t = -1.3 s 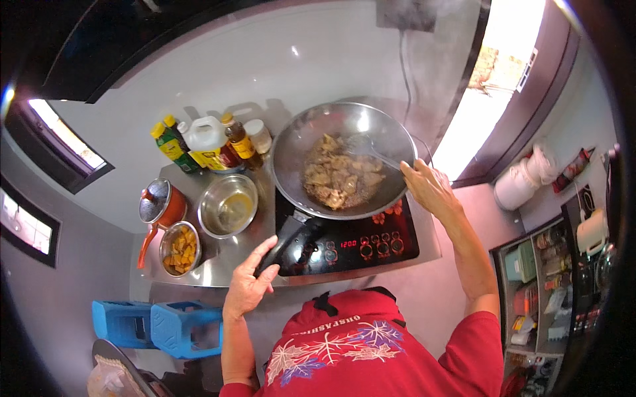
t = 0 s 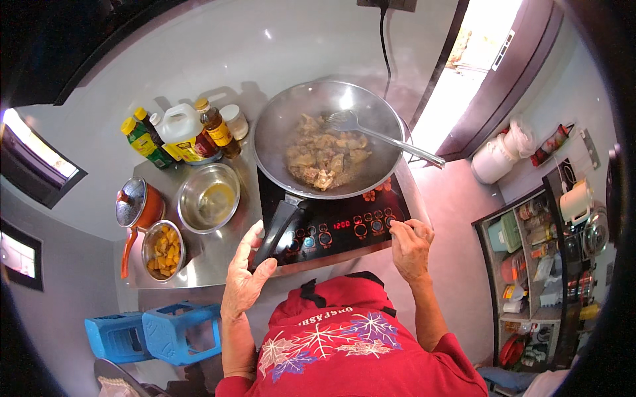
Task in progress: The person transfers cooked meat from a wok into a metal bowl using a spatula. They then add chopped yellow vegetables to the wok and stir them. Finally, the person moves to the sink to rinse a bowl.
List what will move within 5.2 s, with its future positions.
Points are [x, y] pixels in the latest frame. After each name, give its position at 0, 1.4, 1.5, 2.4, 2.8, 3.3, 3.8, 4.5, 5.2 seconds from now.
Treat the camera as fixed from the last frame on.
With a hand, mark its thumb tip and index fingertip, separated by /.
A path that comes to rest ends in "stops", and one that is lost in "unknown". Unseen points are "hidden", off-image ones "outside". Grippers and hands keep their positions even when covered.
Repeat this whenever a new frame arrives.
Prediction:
slotted metal spatula: [383, 138] [402, 115] [398, 121] [373, 146] [384, 131] [356, 113] [370, 79] [362, 142] [385, 128]
large steel bowl: [209, 198] [211, 197] [211, 196] [222, 177] [236, 162] [282, 139] [270, 147] [241, 170] [245, 154]
browned meat pieces: [326, 154] [326, 154] [326, 154] [321, 151] [330, 145] [313, 127] [332, 158] [317, 151] [326, 145]
left hand: [275, 259]/[261, 225] [213, 222]/[209, 219] [212, 221]/[206, 217] [197, 216]/[194, 199] [210, 193]/[206, 172] [261, 161]/[254, 138] [247, 177]/[239, 159] [219, 210]/[212, 190] [220, 186]/[209, 160]
right hand: [397, 237]/[395, 230] [438, 103]/[430, 104] [426, 96]/[423, 97] [417, 148]/[409, 143] [432, 134]/[426, 127] [422, 112]/[411, 100] [446, 104]/[434, 86] [395, 145]/[390, 136] [427, 134]/[424, 127]

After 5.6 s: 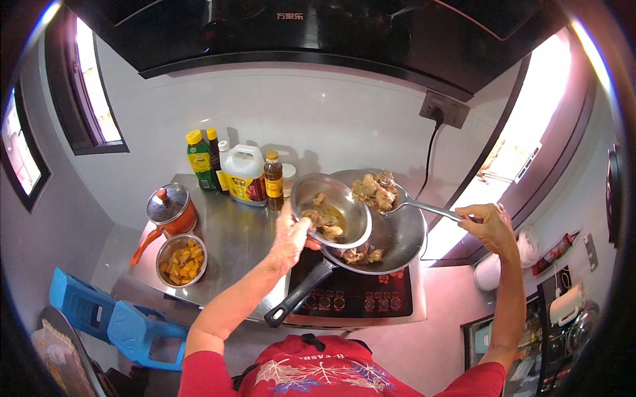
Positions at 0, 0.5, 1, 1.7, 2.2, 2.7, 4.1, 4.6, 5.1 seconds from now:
slotted metal spatula: [417, 204] [398, 192] [424, 230] [391, 241] [420, 200] [398, 211] [380, 228] [413, 206] [377, 219]
large steel bowl: [331, 211] [333, 214] [291, 223] [288, 229] [313, 215] [337, 221] [287, 225] [303, 220] [331, 223]
browned meat pieces: [370, 203] [332, 225] [293, 233] [289, 238] [315, 224] [337, 229] [289, 234] [303, 230] [332, 230]
left hand: [310, 223]/[305, 199] [307, 231]/[305, 212] [261, 245]/[258, 225] [260, 253]/[254, 230] [288, 233]/[280, 209] [310, 237]/[305, 217] [259, 250]/[251, 228] [274, 239]/[267, 215] [300, 242]/[296, 217]
right hand: [461, 223]/[458, 215] [454, 225]/[448, 209] [456, 221]/[453, 219] [425, 249]/[421, 241] [464, 217]/[460, 206] [443, 236]/[439, 221] [413, 235]/[409, 228] [454, 220]/[449, 211] [428, 243]/[424, 230]

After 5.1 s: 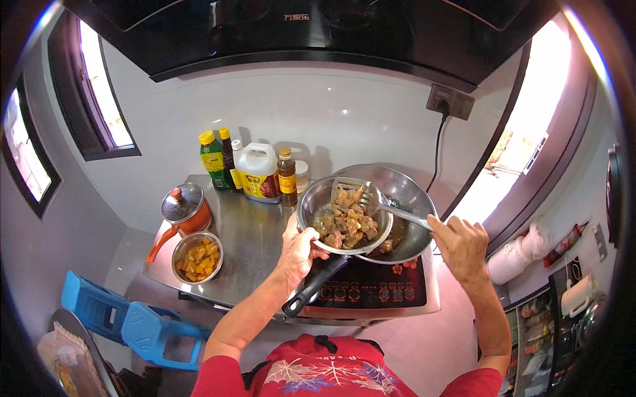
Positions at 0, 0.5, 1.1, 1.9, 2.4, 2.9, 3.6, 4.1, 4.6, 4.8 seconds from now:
slotted metal spatula: [390, 209] [406, 205] [419, 224] [417, 223] [418, 192] [385, 185] [432, 214] [393, 235] [414, 219] [422, 200]
large steel bowl: [345, 215] [322, 216] [304, 221] [312, 217] [332, 214] [332, 216] [305, 221] [298, 227] [303, 220] [321, 216]
browned meat pieces: [346, 221] [325, 224] [310, 230] [316, 226] [334, 224] [331, 222] [308, 228] [301, 231] [305, 225] [322, 220]
left hand: [315, 234]/[310, 211] [295, 237]/[288, 213] [277, 247]/[271, 227] [283, 240]/[276, 217] [304, 232]/[298, 208] [303, 237]/[298, 212] [276, 246]/[270, 223] [269, 253]/[262, 231] [275, 244]/[267, 219] [291, 237]/[285, 212]
right hand: [439, 231]/[435, 218] [456, 231]/[454, 220] [451, 217]/[447, 212] [453, 232]/[450, 223] [466, 208]/[463, 198] [444, 214]/[437, 202] [468, 203]/[464, 202] [428, 239]/[423, 231] [454, 231]/[450, 225] [467, 215]/[464, 207]

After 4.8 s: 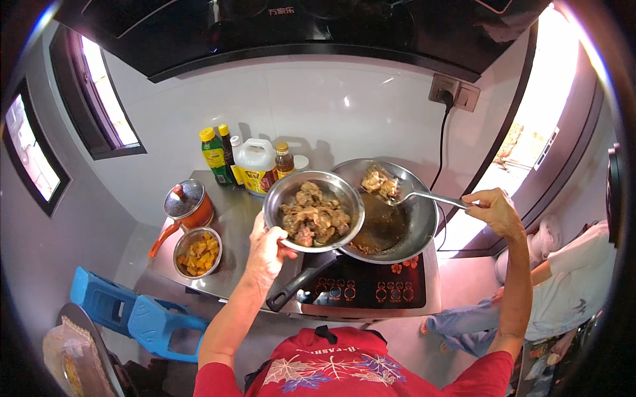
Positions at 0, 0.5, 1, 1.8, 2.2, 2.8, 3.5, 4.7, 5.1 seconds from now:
slotted metal spatula: [419, 195] [389, 185] [419, 217] [373, 218] [401, 207] [380, 179] [348, 167] [407, 188] [400, 183]
large steel bowl: [313, 211] [335, 213] [293, 206] [277, 220] [284, 214] [322, 208] [319, 209] [286, 207] [264, 221]
browned meat pieces: [314, 215] [335, 216] [295, 211] [279, 225] [286, 219] [321, 209] [316, 207] [287, 210] [267, 225]
left hand: [282, 233]/[277, 207] [302, 231]/[298, 205] [263, 229]/[258, 206] [249, 247]/[242, 226] [256, 239]/[249, 214] [292, 227]/[286, 200] [289, 230]/[282, 198] [256, 232]/[249, 206] [238, 247]/[228, 224]
right hand: [468, 211]/[465, 202] [446, 219]/[442, 204] [456, 223]/[455, 218] [412, 223]/[407, 216] [443, 213]/[440, 206] [438, 189]/[429, 175] [423, 195]/[406, 178] [455, 197]/[451, 191] [436, 183]/[431, 177]

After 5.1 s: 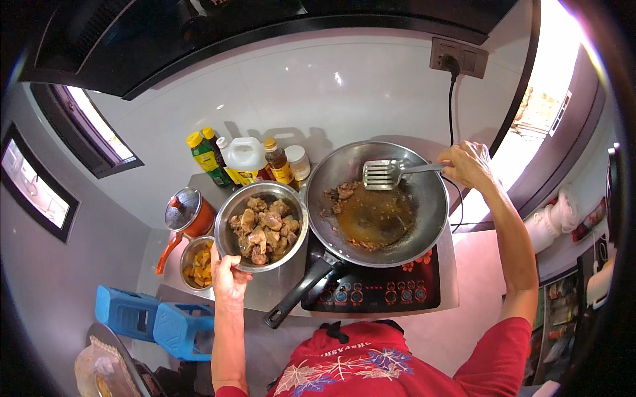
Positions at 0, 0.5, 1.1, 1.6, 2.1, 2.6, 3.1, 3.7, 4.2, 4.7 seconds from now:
slotted metal spatula: [407, 170] [383, 172] [385, 209] [388, 209] [380, 194] [367, 191] [275, 212] [385, 205] [424, 212] [419, 214]
large steel bowl: [261, 226] [263, 248] [277, 250] [277, 248] [277, 244] [278, 243] [277, 243] [273, 235] [265, 222] [265, 226]
browned meat pieces: [264, 230] [265, 251] [280, 252] [279, 251] [280, 246] [281, 244] [278, 248] [275, 238] [266, 226] [266, 229]
left hand: [236, 259]/[225, 234] [243, 278]/[230, 255] [257, 279]/[245, 254] [254, 277]/[245, 252] [255, 273]/[244, 248] [258, 270]/[245, 246] [256, 269]/[247, 245] [248, 259]/[243, 236] [239, 248]/[232, 225] [236, 252]/[228, 230]
right hand: [449, 168]/[443, 161] [426, 161]/[417, 154] [432, 198]/[424, 188] [434, 201]/[428, 191] [423, 184]/[416, 173] [420, 173]/[410, 165] [345, 195]/[324, 184] [454, 216]/[452, 205] [476, 204]/[472, 199] [464, 199]/[457, 192]

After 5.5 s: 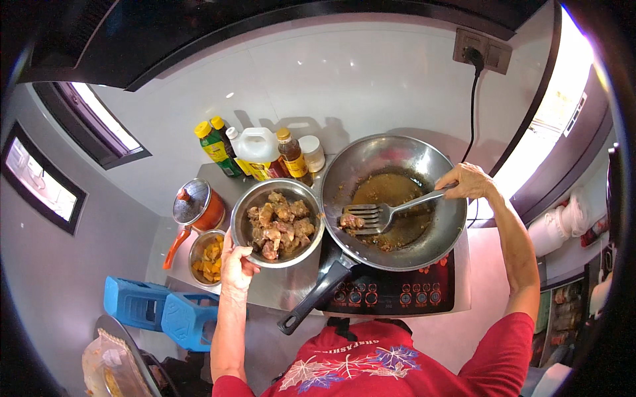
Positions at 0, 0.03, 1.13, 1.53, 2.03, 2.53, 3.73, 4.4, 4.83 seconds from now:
slotted metal spatula: [399, 207] [398, 205] [367, 189] [335, 214] [414, 201] [427, 213] [421, 179] [409, 196] [400, 218]
large steel bowl: [277, 222] [278, 223] [281, 229] [281, 231] [266, 243] [272, 252] [270, 258] stops
browned meat pieces: [280, 225] [281, 226] [283, 233] [282, 237] [269, 246] [274, 255] [271, 259] stops
left hand: [248, 251]/[240, 223] [248, 251]/[241, 223] [259, 252]/[254, 227] [264, 257]/[256, 233] [254, 268]/[244, 245] [262, 275]/[250, 254] [328, 266]/[351, 272] [346, 271]/[357, 273] [344, 273]/[354, 275]
right hand: [446, 198]/[439, 188] [444, 196]/[437, 187] [432, 204]/[426, 188] [403, 249]/[404, 229] [460, 244]/[465, 229] [465, 252]/[471, 244] [439, 200]/[444, 195] [431, 227]/[432, 220] [440, 242]/[428, 234]

